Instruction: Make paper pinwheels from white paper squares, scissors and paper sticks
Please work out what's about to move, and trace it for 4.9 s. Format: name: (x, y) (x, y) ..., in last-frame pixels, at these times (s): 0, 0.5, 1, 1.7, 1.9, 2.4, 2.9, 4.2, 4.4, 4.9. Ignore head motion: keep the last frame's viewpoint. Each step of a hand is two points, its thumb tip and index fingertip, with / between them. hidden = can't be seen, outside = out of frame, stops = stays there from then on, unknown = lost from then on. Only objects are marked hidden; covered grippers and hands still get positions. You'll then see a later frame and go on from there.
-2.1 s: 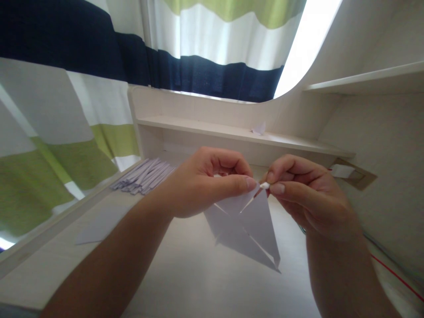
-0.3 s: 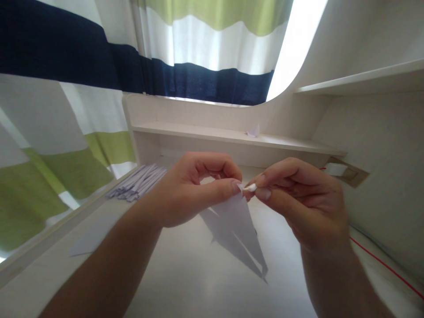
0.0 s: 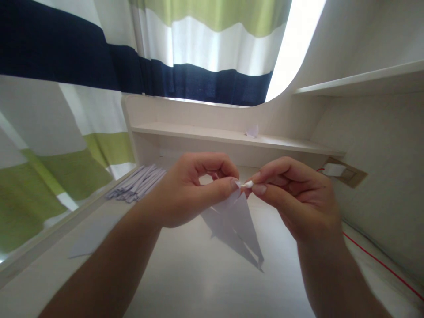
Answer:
white paper square with diagonal cuts: (232, 221) (236, 212) (233, 210) (229, 206) (228, 206) (234, 207) (255, 183) (238, 180) (235, 183) (230, 195)
small white pin: (247, 185) (248, 180) (247, 176) (238, 175) (237, 176) (237, 175) hidden hidden hidden hidden
left hand: (240, 182)/(239, 192) (237, 180)/(238, 187) (237, 176)/(236, 177) (237, 178)/(238, 178) (234, 179)/(237, 179) (233, 183)/(240, 174) (236, 167)/(228, 158) (236, 166)/(238, 165) (238, 169)/(236, 168) (242, 174)/(246, 173)
right hand: (250, 185)/(259, 182) (248, 183)/(258, 181) (249, 179)/(256, 178) (247, 182)/(243, 179) (243, 181)/(242, 178) (241, 182)/(245, 176) (269, 154)/(268, 155) (267, 163)/(273, 161) (264, 167)/(271, 166) (259, 175)/(266, 172)

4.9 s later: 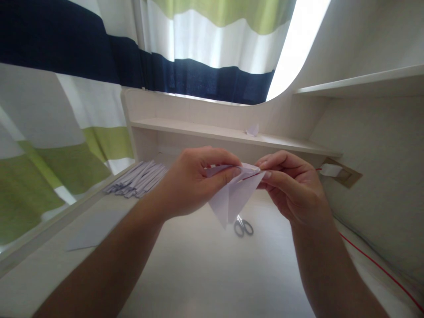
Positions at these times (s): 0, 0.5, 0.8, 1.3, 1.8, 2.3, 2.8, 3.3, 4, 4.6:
white paper square with diagonal cuts: (231, 192) (233, 191) (233, 191) (228, 204) (226, 209) (221, 214) (217, 217) (209, 223) (209, 220) (208, 218)
small white pin: hidden hidden hidden hidden hidden hidden (255, 189) (250, 195) (244, 191) (245, 188)
left hand: (242, 171)/(246, 171) (242, 171)/(251, 173) (240, 173)/(250, 177) (238, 180)/(247, 184) (239, 182)/(244, 188) (243, 183)/(241, 194) (246, 188)/(237, 200) (245, 192)/(234, 204) (243, 188)/(239, 199) (242, 186)/(237, 196)
right hand: (259, 173)/(266, 170) (261, 178)/(269, 175) (259, 181)/(270, 178) (260, 180)/(269, 178) (260, 183)/(267, 182) (259, 183)/(268, 183) (257, 189)/(264, 190) (252, 197)/(258, 196) (247, 193)/(252, 189) (248, 191)/(252, 186)

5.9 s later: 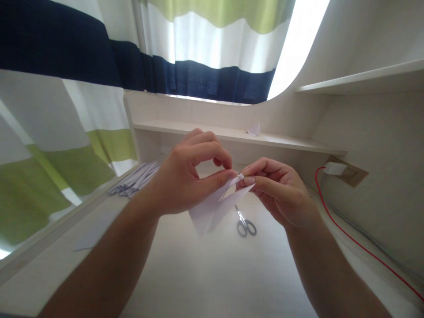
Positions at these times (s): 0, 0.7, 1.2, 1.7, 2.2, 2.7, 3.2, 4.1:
white paper square with diagonal cuts: (213, 205) (219, 193) (220, 192) (211, 193) (216, 182) (235, 169) (228, 164) (222, 184)
small white pin: (240, 177) (234, 174) (232, 174) (232, 174) hidden hidden hidden (241, 168)
left hand: (235, 173)/(230, 175) (229, 175)/(229, 179) (227, 177)/(227, 179) (227, 174)/(229, 177) (210, 145)/(208, 142) (224, 159)/(204, 170) (214, 156)/(212, 160) (233, 166)/(234, 169)
right hand: (244, 181)/(247, 178) (235, 176)/(238, 176) (235, 177)/(235, 176) (233, 178)/(236, 176) (232, 172)/(235, 171) (249, 159)/(253, 158) (250, 158)/(254, 158) (241, 173)/(248, 170)

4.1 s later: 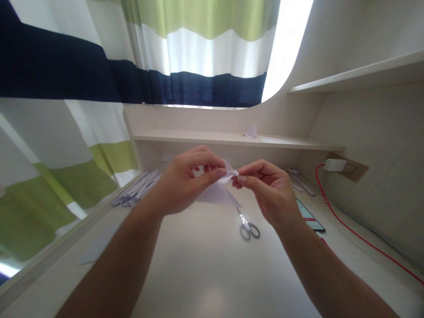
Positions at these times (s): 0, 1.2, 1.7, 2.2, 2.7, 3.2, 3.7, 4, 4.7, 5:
white paper square with diagonal cuts: (218, 190) (217, 195) (216, 199) (216, 200) (218, 200) (217, 202) (214, 203) (212, 207) (211, 215) (208, 213)
small white pin: (235, 173) (233, 179) (232, 183) (233, 183) (234, 182) (233, 182) (233, 184) (232, 188) (234, 196) (230, 195)
left hand: (227, 172)/(229, 175) (226, 179)/(229, 182) (226, 183)/(226, 186) (224, 182)/(229, 185) (223, 182)/(229, 184) (222, 183)/(224, 186) (224, 186)/(225, 188) (223, 187)/(225, 191) (230, 195)/(225, 198) (224, 195)/(219, 196)
right hand: (236, 178)/(242, 175) (234, 181)/(236, 181) (233, 183)/(235, 183) (233, 182)/(236, 182) (234, 183)/(237, 182) (233, 183)/(236, 183) (233, 185)/(236, 185) (232, 188)/(235, 187) (236, 198)/(237, 192) (232, 197)/(233, 191)

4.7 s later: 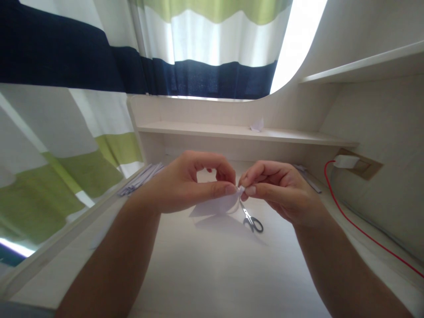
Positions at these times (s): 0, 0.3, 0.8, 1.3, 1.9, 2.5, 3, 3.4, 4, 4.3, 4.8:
white paper square with diagonal cuts: (217, 208) (214, 205) (217, 207) (216, 207) (218, 215) (218, 215) (219, 210) (218, 209) (221, 198) (221, 198) (217, 195)
small white pin: (241, 189) (237, 188) (238, 187) (237, 188) (239, 192) (240, 193) (239, 188) (237, 188) (235, 177) stops
left hand: (237, 188)/(231, 191) (231, 187)/(225, 189) (231, 185)/(234, 189) (233, 186)/(232, 188) (236, 188)/(236, 192) (238, 190)/(238, 192) (238, 184)/(236, 185) (233, 182)/(234, 183) (225, 175)/(228, 175) (224, 176)/(226, 175) (223, 175)/(222, 175)
right hand: (244, 191)/(245, 185) (239, 190)/(240, 184) (240, 189)/(242, 185) (241, 190)/(241, 185) (242, 195)/(244, 188) (243, 195)/(244, 189) (242, 191)/(243, 186) (240, 190)/(244, 185) (236, 180)/(240, 177) (234, 180)/(237, 178) (233, 180)/(236, 177)

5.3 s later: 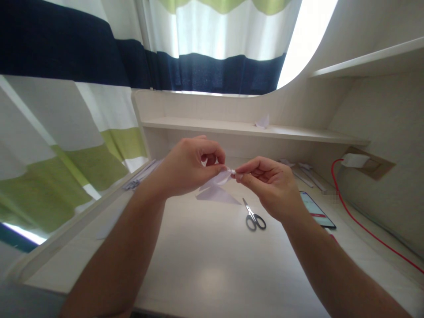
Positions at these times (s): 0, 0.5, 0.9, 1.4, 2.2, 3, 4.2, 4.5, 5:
white paper square with diagonal cuts: (217, 186) (219, 185) (222, 187) (222, 188) (221, 188) (220, 184) (218, 183) (215, 177) (237, 155)
left hand: (224, 167)/(222, 168) (227, 167)/(222, 171) (226, 169)/(225, 173) (225, 171)/(225, 174) (229, 174)/(229, 178) (229, 174)/(229, 178) (230, 166)/(231, 168) (217, 136)/(220, 133) (230, 148)/(214, 148)
right hand: (232, 176)/(236, 174) (234, 174)/(236, 173) (233, 174)/(237, 173) (232, 176)/(236, 174) (236, 176)/(237, 175) (232, 177)/(233, 178) (227, 181)/(229, 177) (229, 177)/(232, 174) (248, 161)/(251, 160)

